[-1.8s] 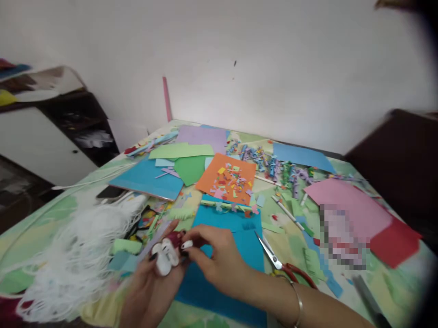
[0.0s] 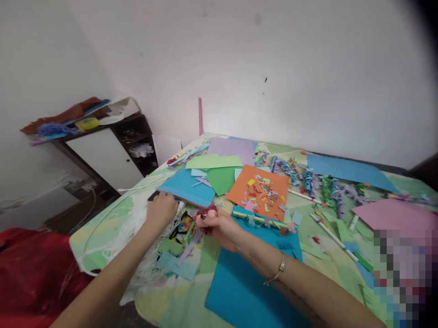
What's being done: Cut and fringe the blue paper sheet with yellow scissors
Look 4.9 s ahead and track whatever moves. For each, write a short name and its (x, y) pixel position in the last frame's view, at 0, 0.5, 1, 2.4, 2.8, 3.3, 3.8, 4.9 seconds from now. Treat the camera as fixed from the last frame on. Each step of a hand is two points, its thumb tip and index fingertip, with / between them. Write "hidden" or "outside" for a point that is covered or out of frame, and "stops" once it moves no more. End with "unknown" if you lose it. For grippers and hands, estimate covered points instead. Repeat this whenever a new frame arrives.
dark red earbud case: (168, 253) (191, 212) hidden (192, 191) (192, 193) (194, 193) (190, 192) hidden
glossy pack of blue paper: (188, 187) (189, 184) (185, 174) (189, 186) stops
left hand: (176, 200)/(174, 200) (181, 193)/(177, 198) (176, 195)/(176, 197) (185, 199)/(187, 205) (184, 201)/(186, 206) (188, 200)/(189, 206) (184, 200)/(186, 205) (146, 224)/(150, 206)
right hand: (199, 219)/(205, 212) (189, 201)/(185, 202) unknown

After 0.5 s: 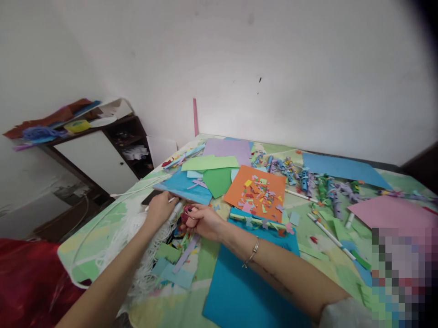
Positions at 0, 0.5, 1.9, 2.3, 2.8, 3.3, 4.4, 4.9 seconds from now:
dark red earbud case: (188, 216) hidden (189, 193) (189, 195) (191, 195) (186, 195) hidden hidden
glossy pack of blue paper: (185, 187) (180, 177) (185, 189) stops
left hand: (176, 197)/(172, 201) (171, 199)/(171, 201) (180, 203)/(183, 209) (180, 205)/(182, 210) (184, 204)/(185, 210) (179, 204)/(182, 209) (140, 231)/(144, 211) unknown

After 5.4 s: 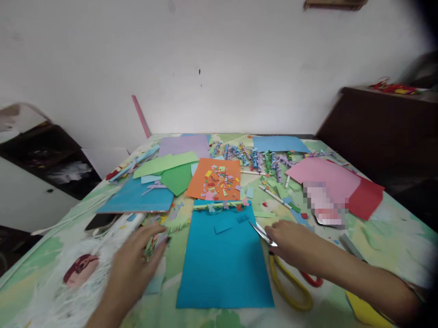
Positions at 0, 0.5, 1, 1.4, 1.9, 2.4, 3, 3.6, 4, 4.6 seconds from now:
yellow and red handled scissors: (279, 252) (275, 253) (278, 263) (298, 261) (285, 240) (290, 252) (289, 251) stops
small fringed blue paper strip: (231, 223) (237, 219) (245, 192) (249, 179) (245, 178) (253, 190) (257, 190) stops
left hand: (160, 239)/(162, 228) (232, 225)/(231, 222) (249, 196)/(243, 199) (249, 183)/(247, 189) (248, 180)/(245, 185) (254, 192)/(252, 197) (257, 194)/(253, 199) (256, 194)/(252, 198) (255, 196)/(253, 199) (254, 197)/(253, 199)
right hand: (269, 247)/(269, 247) (286, 276)/(278, 242) (296, 281)/(282, 254) (294, 260)/(296, 249) (298, 247)/(269, 233) (292, 256)/(274, 243) (280, 251)/(277, 240) (278, 252)/(274, 240) (279, 252)/(274, 241) (284, 250)/(273, 240)

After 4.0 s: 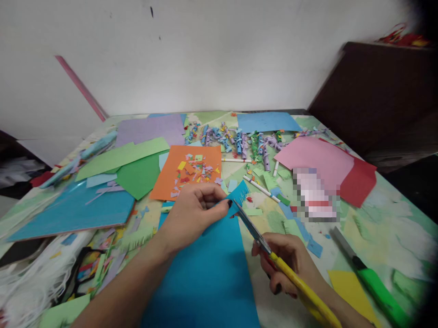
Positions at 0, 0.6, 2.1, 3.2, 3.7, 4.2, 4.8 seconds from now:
right hand: (262, 291)/(257, 260) (270, 295)/(256, 260) (267, 289)/(256, 259) (270, 286)/(254, 258) (259, 290)/(255, 258) (259, 287)/(256, 258) (279, 282)/(252, 258)

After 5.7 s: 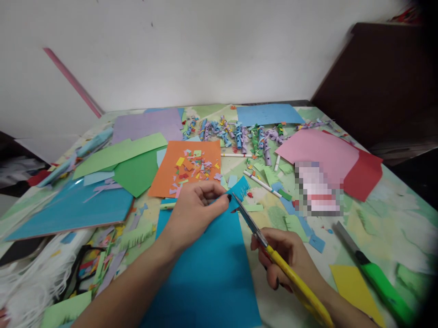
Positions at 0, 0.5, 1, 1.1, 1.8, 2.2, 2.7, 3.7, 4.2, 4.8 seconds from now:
right hand: (254, 284)/(256, 254) (251, 280)/(255, 253) (280, 281)/(252, 254) (273, 285)/(252, 254) (251, 283)/(256, 255) (251, 284)/(256, 255) (268, 277)/(254, 255) (254, 281)/(257, 257) (255, 277)/(257, 255) (261, 277)/(253, 255)

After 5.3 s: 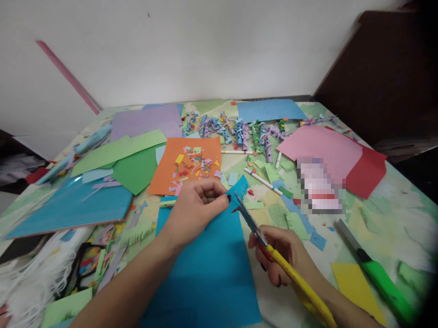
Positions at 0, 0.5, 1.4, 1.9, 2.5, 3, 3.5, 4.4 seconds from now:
right hand: (258, 278)/(253, 253) (250, 275)/(255, 253) (255, 272)/(255, 254) (259, 278)/(253, 254) (251, 275)/(257, 255) (259, 273)/(253, 253) (253, 276)/(254, 253) (254, 261)/(249, 251)

